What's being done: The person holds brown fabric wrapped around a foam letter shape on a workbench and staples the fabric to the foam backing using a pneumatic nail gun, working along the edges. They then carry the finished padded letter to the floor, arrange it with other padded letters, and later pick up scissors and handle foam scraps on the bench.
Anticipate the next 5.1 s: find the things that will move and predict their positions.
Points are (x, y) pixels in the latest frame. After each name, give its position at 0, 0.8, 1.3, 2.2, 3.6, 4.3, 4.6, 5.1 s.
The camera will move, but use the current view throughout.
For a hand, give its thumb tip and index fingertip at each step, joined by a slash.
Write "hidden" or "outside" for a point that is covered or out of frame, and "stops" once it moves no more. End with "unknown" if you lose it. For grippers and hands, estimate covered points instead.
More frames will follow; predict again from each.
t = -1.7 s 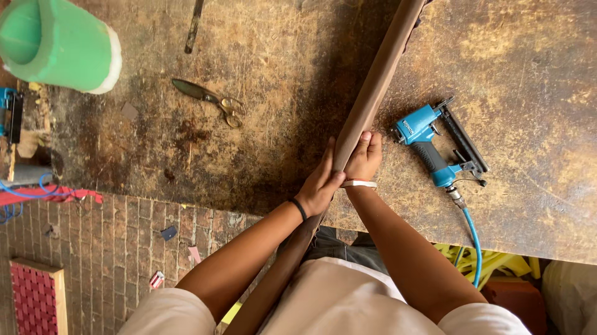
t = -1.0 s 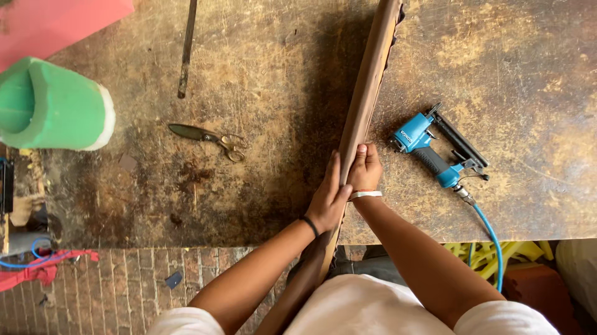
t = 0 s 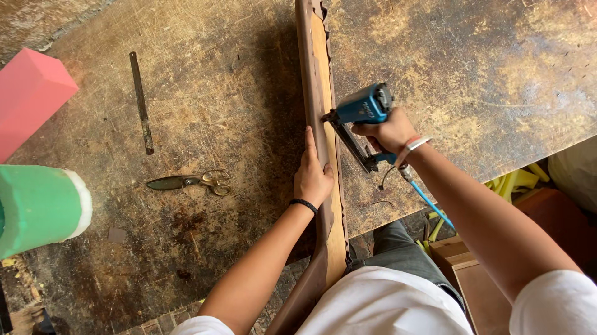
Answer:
L-shaped brown padded panel: (323, 154) (325, 174) (328, 190) (316, 166) (244, 180) (251, 181) (234, 179) (210, 189)
blue pneumatic staple gun: (362, 119) (370, 183) (374, 216) (465, 115) (347, 174) stops
left hand: (329, 167)/(304, 127) (337, 217)/(307, 176) (341, 243)/(306, 184) (279, 277)/(289, 255) (203, 251)/(161, 240) (242, 213)/(219, 181) (249, 216)/(229, 199) (228, 280)/(212, 281)
right hand: (359, 133)/(367, 132) (362, 194)/(376, 191) (367, 227)/(385, 224) (430, 135)/(435, 104) (350, 141)/(370, 101) (297, 187)/(290, 158) (278, 186)/(250, 148) (270, 192)/(231, 148)

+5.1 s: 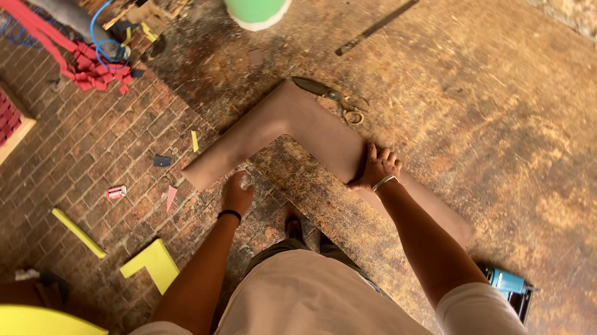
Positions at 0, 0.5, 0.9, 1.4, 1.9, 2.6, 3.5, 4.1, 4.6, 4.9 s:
L-shaped brown padded panel: (328, 140) (253, 125) (105, 146) outside outside outside outside outside outside outside
left hand: (255, 187)/(247, 173) (224, 191)/(227, 185) (104, 160)/(127, 152) outside outside outside outside outside outside outside
right hand: (349, 192)/(371, 142) (273, 164)/(292, 141) (143, 172)/(153, 147) (77, 154)/(81, 138) outside outside outside outside outside outside

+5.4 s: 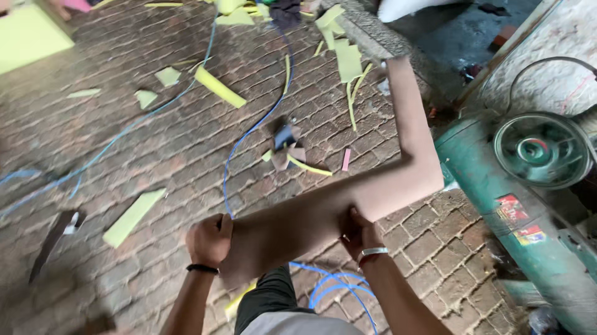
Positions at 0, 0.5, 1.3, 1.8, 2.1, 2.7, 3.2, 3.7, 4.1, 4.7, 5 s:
L-shaped brown padded panel: (340, 205) (387, 86) outside outside outside outside outside (558, 3) (548, 23) (568, 9) (571, 11)
left hand: (229, 214)/(227, 225) (293, 61)/(288, 73) outside outside outside outside outside outside outside outside outside
right hand: (354, 212)/(352, 208) (388, 83)/(385, 88) outside outside outside outside outside outside (542, 2)/(552, 11) (550, 6)/(570, 7) (549, 13)/(562, 18)

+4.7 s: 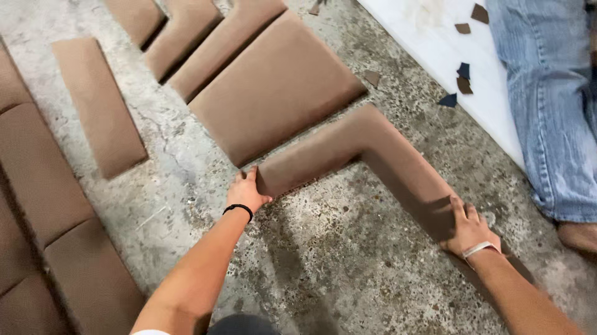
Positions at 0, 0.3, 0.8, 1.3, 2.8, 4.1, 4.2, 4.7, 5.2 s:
L-shaped brown padded panel: (396, 158) (394, 147) (363, 114) stops
short brown padded panel with slanted end: (100, 105) (100, 105) (104, 106) (101, 102) outside outside stops
long segmented brown padded strip: (42, 172) (42, 172) (42, 172) (42, 172) (42, 172) (42, 172) (42, 172) (71, 194) (64, 184)
left hand: (270, 201)/(253, 164) (247, 182)/(232, 164) (137, 143)/(106, 154) (159, 148)/(159, 148) (280, 246)/(278, 240) outside outside/(113, 329) (130, 297)/(120, 303) (137, 289)/(133, 294)
right hand: (441, 246)/(456, 194) (439, 234)/(446, 195) (302, 188)/(302, 170) (311, 211)/(316, 193) outside/(383, 305) (218, 275)/(227, 258) (196, 291)/(207, 268) (139, 313)/(174, 279) (136, 296)/(167, 281)

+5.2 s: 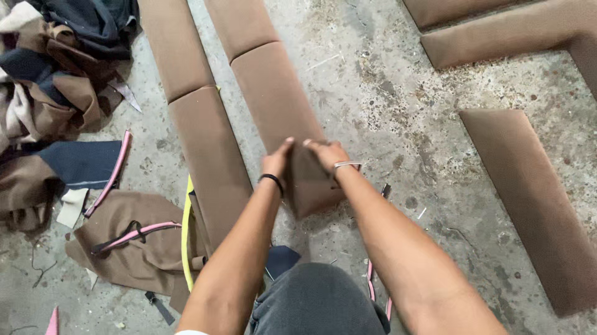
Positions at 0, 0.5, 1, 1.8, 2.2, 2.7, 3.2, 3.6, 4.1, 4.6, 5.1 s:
long segmented brown padded strip: (243, 28) (355, 75) (391, 87) (397, 94) (399, 101) (410, 102) (412, 101) (411, 89) (416, 113) stops
long segmented brown padded strip: (177, 47) (177, 47) (177, 47) (177, 47) (177, 47) (177, 47) (177, 47) (185, 53) (231, 54) (305, 86) (315, 101)
left hand: (297, 143)/(279, 154) (366, 147)/(357, 144) (404, 164)/(386, 152) (359, 157)/(353, 146) (331, 161)/(317, 137) (417, 166)/(381, 115) (407, 160)/(387, 111) (246, 150)/(211, 138) (272, 148)/(273, 146) (328, 253)/(325, 251) (327, 158)/(314, 154)
right hand: (304, 146)/(317, 148) (477, 243)/(483, 254) (502, 268)/(503, 277) (503, 258)/(515, 258) (420, 224)/(469, 179) (429, 231)/(481, 184) (435, 223)/(489, 179) (414, 186)/(449, 154) (330, 176)/(336, 175) (404, 187)/(427, 196) (444, 271)/(447, 287)

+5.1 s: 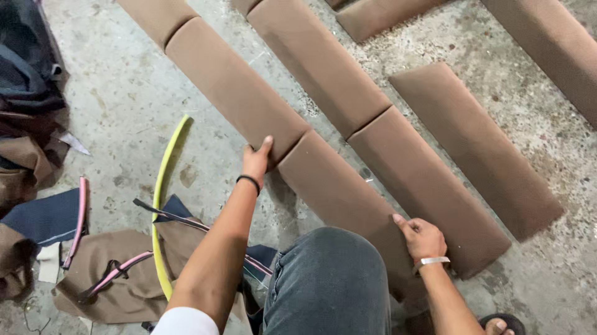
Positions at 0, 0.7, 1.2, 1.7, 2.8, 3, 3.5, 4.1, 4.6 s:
long segmented brown padded strip: (319, 65) (319, 65) (319, 65) (319, 65) (319, 65) (319, 65) (319, 65) (325, 80) (324, 76)
long segmented brown padded strip: (238, 91) (263, 96) (266, 111) (269, 116) (276, 114) (276, 110) (282, 115) (278, 115) (280, 110)
left hand: (268, 142)/(260, 142) (292, 143)/(273, 145) (283, 157)/(273, 159) (289, 167)/(279, 164) (290, 169)/(278, 171) (291, 164)/(279, 168) (327, 204)/(335, 167) (323, 200)/(341, 167) (331, 190)/(332, 165)
right hand: (395, 216)/(405, 230) (405, 233)/(412, 245) (429, 290)/(447, 298) (414, 299)/(428, 301) (418, 301)/(430, 300) (420, 298)/(426, 295) (423, 300)/(437, 298) (441, 262)/(455, 248) (438, 245)/(452, 242)

